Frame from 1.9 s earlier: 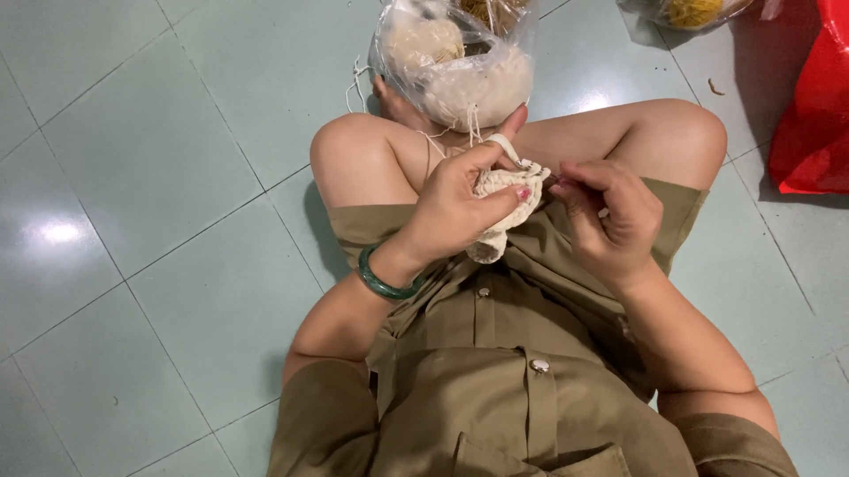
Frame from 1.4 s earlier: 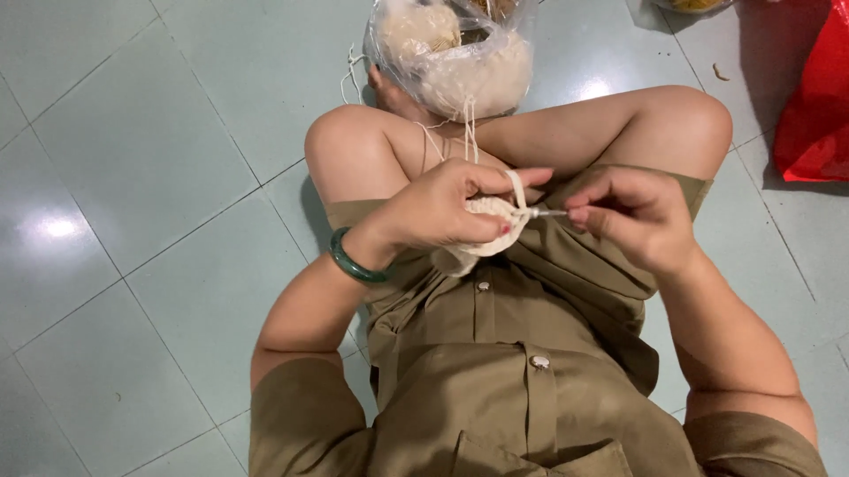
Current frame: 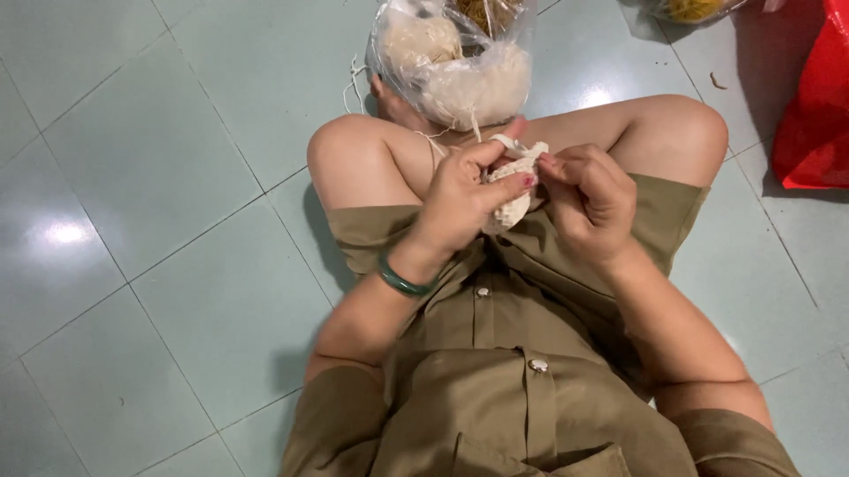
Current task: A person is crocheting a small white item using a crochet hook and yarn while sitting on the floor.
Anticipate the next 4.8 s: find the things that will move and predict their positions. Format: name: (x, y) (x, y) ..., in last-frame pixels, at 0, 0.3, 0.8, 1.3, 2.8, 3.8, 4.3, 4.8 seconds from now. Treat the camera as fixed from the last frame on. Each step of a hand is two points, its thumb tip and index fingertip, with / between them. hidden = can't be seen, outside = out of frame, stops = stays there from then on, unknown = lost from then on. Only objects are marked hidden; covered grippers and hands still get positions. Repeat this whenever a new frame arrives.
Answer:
small white crocheted piece: (513, 189) (491, 193) (510, 213) (521, 202) (579, 182) (534, 161) (524, 108) (512, 146)
metal crochet hook with pink handle: (543, 162) (550, 185) (550, 194) (550, 181) (634, 159) (569, 145) (583, 120) (539, 112)
left hand: (533, 187)/(523, 126) (498, 199)/(512, 172) (512, 217)/(522, 194) (546, 194)/(554, 153) (594, 179)/(574, 164) (529, 149)/(580, 95) (508, 112)/(537, 74) (525, 143)/(524, 76)
right hand: (544, 170)/(541, 172) (566, 183)/(532, 171) (566, 194)/(535, 181) (578, 184)/(546, 174) (642, 180)/(637, 141) (614, 147)/(587, 137) (583, 108)/(557, 92) (554, 139)/(552, 129)

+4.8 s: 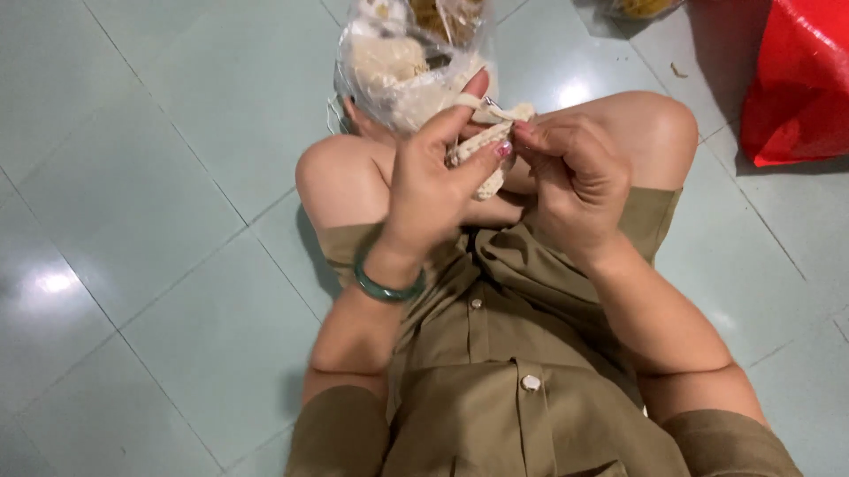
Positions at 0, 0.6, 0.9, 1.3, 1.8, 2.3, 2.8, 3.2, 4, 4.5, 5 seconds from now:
small white crocheted piece: (486, 156) (481, 188) (493, 196) (517, 187) (506, 181) (496, 181) (496, 180) (496, 171) (485, 165) (482, 171) (481, 171)
metal crochet hook with pink handle: (511, 119) (528, 163) (545, 164) (538, 152) (536, 146) (530, 148) (529, 145) (541, 141) (527, 133) (530, 134) (531, 139)
left hand: (499, 153)/(492, 84) (467, 181)/(494, 167) (478, 190)/(484, 188) (491, 192)/(508, 172) (504, 187)/(530, 133) (483, 185)/(514, 111) (485, 185)/(515, 120) (501, 181)/(517, 104) (472, 174)/(499, 85) (473, 176)/(508, 98) (467, 171)/(505, 101)
right hand: (529, 145)/(524, 136) (583, 181)/(529, 160) (562, 176)/(518, 141) (578, 169)/(529, 143) (557, 158)/(529, 144) (546, 159)/(521, 150) (542, 157)/(525, 151) (532, 167)/(535, 161) (530, 154)/(521, 150) stops

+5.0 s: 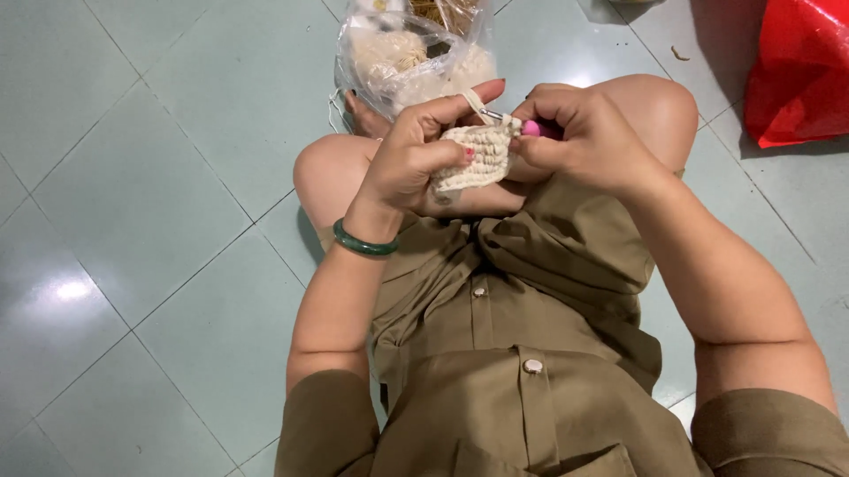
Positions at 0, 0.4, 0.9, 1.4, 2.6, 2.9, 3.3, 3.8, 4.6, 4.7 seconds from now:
small white crocheted piece: (475, 158) (481, 172) (486, 162) (483, 163) (473, 178) (457, 178) (496, 183) (491, 181) (509, 124) (507, 124)
metal crochet hook with pink handle: (524, 126) (532, 143) (527, 140) (515, 145) (544, 147) (539, 154) (543, 163) (530, 154) (522, 122) (526, 119)
left hand: (461, 158)/(496, 89) (480, 172)/(489, 150) (481, 169)/(479, 153) (481, 161)/(499, 106) (473, 183)/(469, 167) (452, 185)/(474, 170) (496, 179)/(496, 165) (482, 166)/(490, 165) (494, 131)/(510, 99) (509, 130)/(514, 106)
right hand: (521, 146)/(512, 138) (532, 169)/(527, 164) (527, 163)/(528, 156) (527, 155)/(510, 140) (556, 141)/(562, 152) (557, 159)/(563, 158) (565, 165)/(543, 137) (563, 162)/(535, 149) (540, 142)/(519, 118) (533, 129)/(524, 121)

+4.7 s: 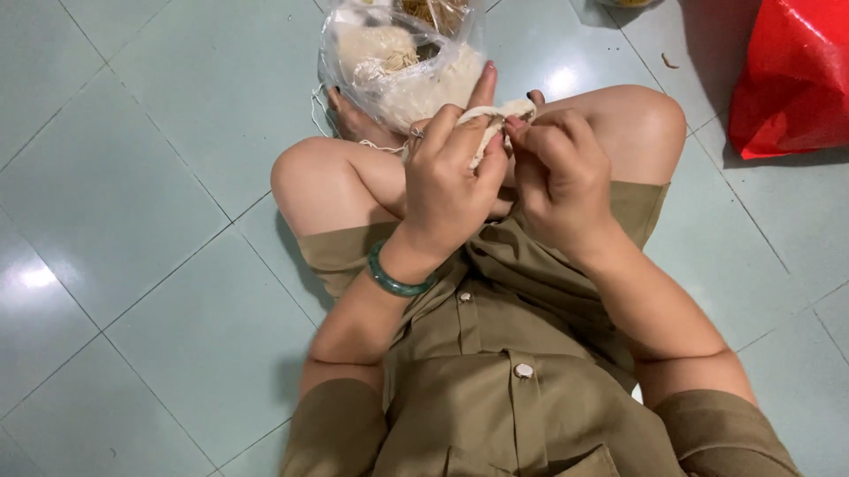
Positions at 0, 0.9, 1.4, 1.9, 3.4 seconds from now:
small white crocheted piece: (494, 130) (498, 183) (503, 186) (501, 161) (495, 200)
metal crochet hook with pink handle: (513, 125) (539, 156) (531, 156) (534, 147) (523, 178)
left hand: (496, 137)/(501, 112) (497, 173)/(499, 156) (506, 178)/(533, 136) (510, 164)/(519, 124) (485, 192)/(511, 163)
right hand: (521, 135)/(511, 128) (560, 166)/(530, 139) (554, 174)/(526, 150) (539, 156)/(540, 138) (580, 185)/(533, 170)

